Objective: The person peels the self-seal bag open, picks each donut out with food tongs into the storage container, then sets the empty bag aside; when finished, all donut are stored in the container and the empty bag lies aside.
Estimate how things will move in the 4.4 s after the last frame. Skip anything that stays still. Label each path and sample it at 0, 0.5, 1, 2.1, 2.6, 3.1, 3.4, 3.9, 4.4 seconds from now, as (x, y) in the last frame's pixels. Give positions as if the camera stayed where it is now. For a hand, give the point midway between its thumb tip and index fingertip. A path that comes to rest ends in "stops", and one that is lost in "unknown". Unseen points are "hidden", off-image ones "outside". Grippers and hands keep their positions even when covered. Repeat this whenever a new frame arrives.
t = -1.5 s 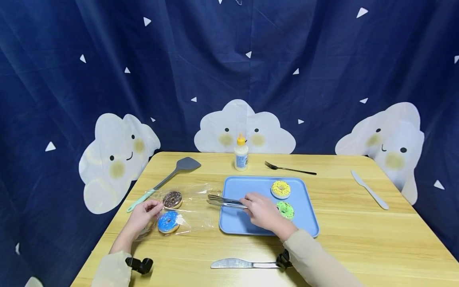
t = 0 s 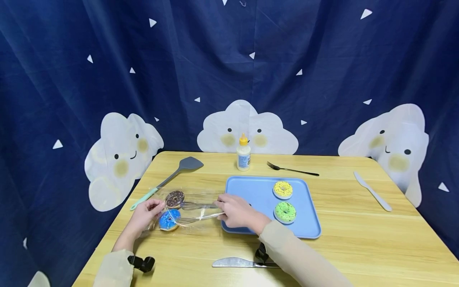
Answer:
metal food tongs: (202, 211) (198, 214) (198, 215) (218, 209) (238, 204) (266, 197) (271, 197) (273, 198) (268, 197)
blue frosted donut: (170, 220) (170, 220) (169, 220) (189, 211) (207, 202) (238, 190) (245, 191) stops
right hand: (213, 212) (211, 215) (208, 216) (229, 212) (250, 206) (278, 202) (283, 202) (285, 204) (280, 202)

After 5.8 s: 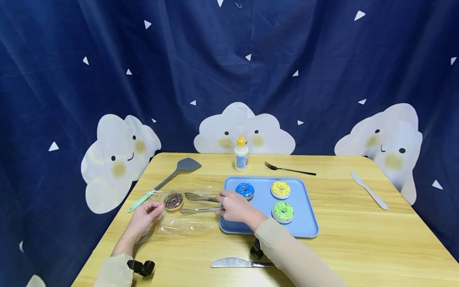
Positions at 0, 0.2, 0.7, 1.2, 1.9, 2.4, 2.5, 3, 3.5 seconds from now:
metal food tongs: (205, 204) (204, 203) (198, 202) (196, 203) (211, 207) (230, 210) (237, 212) (266, 217) (276, 221)
chocolate sprinkled donut: (174, 202) (174, 202) (174, 202) (171, 201) (182, 206) (200, 206) (206, 207) (235, 208) (244, 213)
right hand: (213, 206) (212, 205) (207, 205) (207, 207) (220, 211) (243, 215) (249, 217) (279, 223) (290, 227)

